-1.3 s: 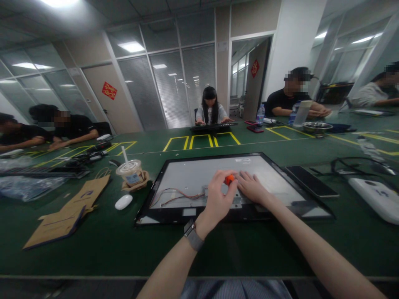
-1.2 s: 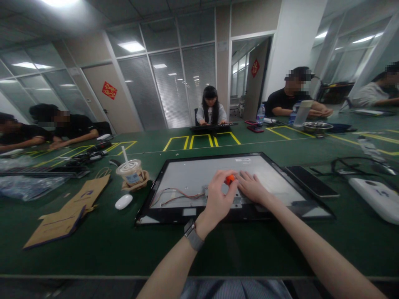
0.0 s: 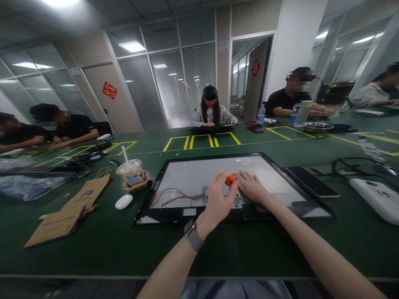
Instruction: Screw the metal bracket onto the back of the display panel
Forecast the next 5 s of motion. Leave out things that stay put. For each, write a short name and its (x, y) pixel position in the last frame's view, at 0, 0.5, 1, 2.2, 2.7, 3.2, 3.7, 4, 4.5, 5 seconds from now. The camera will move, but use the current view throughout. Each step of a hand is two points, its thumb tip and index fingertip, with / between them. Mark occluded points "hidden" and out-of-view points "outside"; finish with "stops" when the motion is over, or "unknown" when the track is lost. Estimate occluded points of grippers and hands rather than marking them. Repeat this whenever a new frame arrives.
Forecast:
left hand: (235, 182)/(238, 176) (236, 182)/(238, 175) (236, 182)/(238, 175) (235, 182)/(238, 176) (236, 182)/(238, 175) (234, 180)/(237, 174) (228, 177)/(231, 164) (229, 176)/(234, 171) (226, 175)/(232, 169) (231, 176)/(233, 173)

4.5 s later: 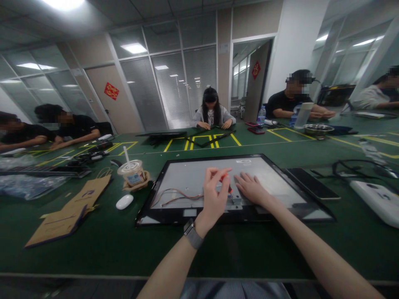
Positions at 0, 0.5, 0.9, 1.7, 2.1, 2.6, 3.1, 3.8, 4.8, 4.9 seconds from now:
left hand: (227, 176)/(232, 170) (231, 177)/(233, 174) (225, 176)/(232, 170) (215, 181)/(229, 176) (222, 179)/(232, 169) (222, 174)/(226, 166) (227, 175)/(228, 172) (219, 173)/(226, 167) (226, 175)/(227, 170) (224, 174)/(227, 169)

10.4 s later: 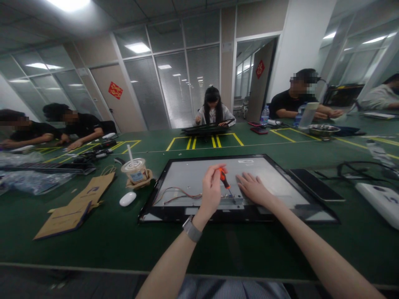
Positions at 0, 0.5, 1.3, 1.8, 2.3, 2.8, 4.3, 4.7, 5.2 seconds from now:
left hand: (219, 169)/(226, 166) (214, 168)/(222, 165) (222, 170)/(227, 167) (223, 172)/(227, 167) (229, 167)/(234, 166) (214, 165)/(218, 164) (223, 171)/(228, 172) (220, 168)/(225, 169) (224, 170)/(227, 171)

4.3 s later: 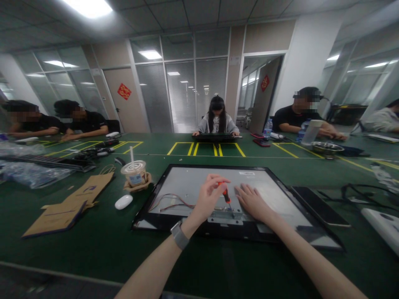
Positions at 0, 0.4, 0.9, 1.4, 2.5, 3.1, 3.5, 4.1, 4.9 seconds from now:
left hand: (224, 182)/(229, 184) (221, 179)/(226, 180) (225, 182)/(228, 183) (223, 180)/(227, 178) (225, 183)/(227, 180) (222, 180)/(228, 179) (227, 185)/(229, 181) (230, 188)/(232, 186) (217, 176)/(224, 178)

